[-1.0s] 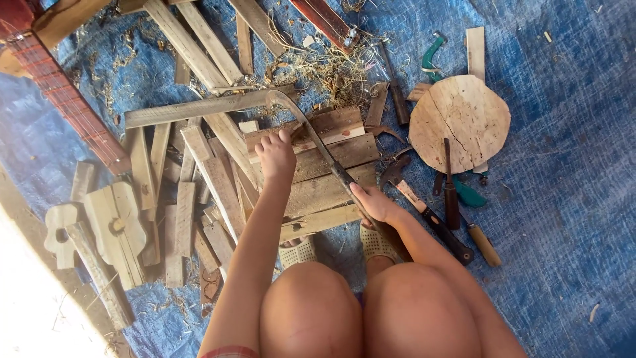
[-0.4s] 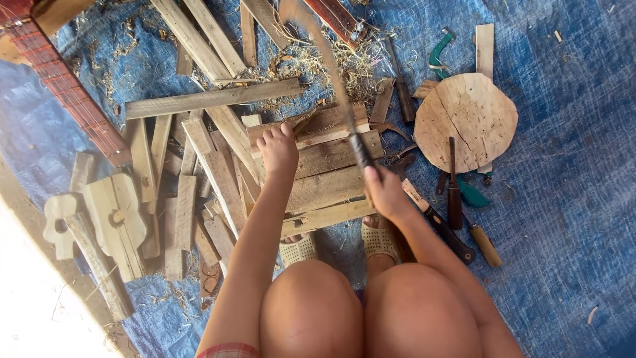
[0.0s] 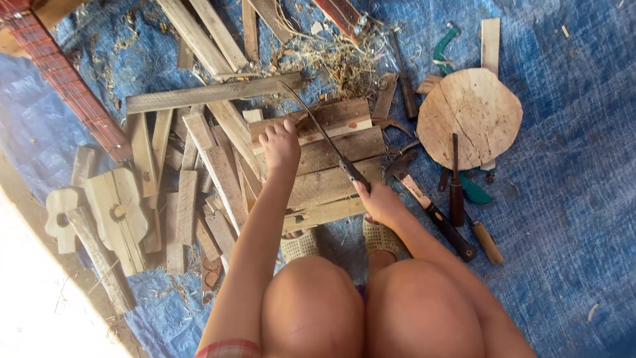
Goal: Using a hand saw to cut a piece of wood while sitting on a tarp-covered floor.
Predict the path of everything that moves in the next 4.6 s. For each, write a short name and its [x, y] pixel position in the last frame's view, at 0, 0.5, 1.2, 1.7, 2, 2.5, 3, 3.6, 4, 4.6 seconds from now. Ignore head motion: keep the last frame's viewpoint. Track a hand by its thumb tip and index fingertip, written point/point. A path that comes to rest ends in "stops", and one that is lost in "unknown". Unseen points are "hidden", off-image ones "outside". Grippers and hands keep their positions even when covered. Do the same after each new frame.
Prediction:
long hooked machete: [342, 159] [340, 162] [391, 122] [342, 164] [346, 161] [343, 162] [343, 168] [358, 165] [391, 160] [414, 156]
small wood piece: [297, 121] [300, 125] [302, 123] [299, 129] [300, 125] [299, 127] [300, 133] [300, 137] [307, 156] [307, 155]
left hand: [287, 131]/[288, 135] [290, 131]/[290, 134] [291, 130]/[288, 133] [288, 133]/[289, 136] [289, 132]/[290, 134] [287, 133]/[288, 136] [300, 139]/[287, 141] [310, 155]/[288, 143] [306, 177]/[293, 151] [304, 174]/[293, 149]
right hand: [355, 187]/[365, 203] [358, 186]/[358, 205] [393, 161]/[383, 172] [358, 187]/[364, 205] [365, 182]/[367, 205] [360, 186]/[372, 198] [362, 193]/[364, 216] [377, 197]/[377, 211] [406, 200]/[423, 198] [413, 197]/[429, 197]

